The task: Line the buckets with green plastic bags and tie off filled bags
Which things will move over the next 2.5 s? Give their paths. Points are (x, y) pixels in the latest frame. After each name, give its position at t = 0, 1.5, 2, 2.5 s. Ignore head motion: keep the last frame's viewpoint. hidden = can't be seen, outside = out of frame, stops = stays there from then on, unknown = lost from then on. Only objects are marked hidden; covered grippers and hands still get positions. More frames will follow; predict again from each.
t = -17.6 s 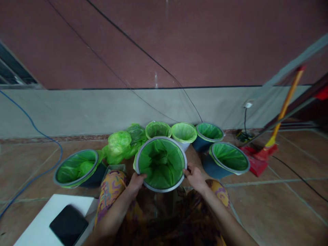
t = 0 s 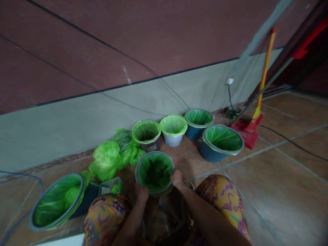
green-lined bucket with grey rim: (155, 173) (190, 151) stops
blue bucket with green liner and grey rim: (221, 143) hidden hidden (225, 137)

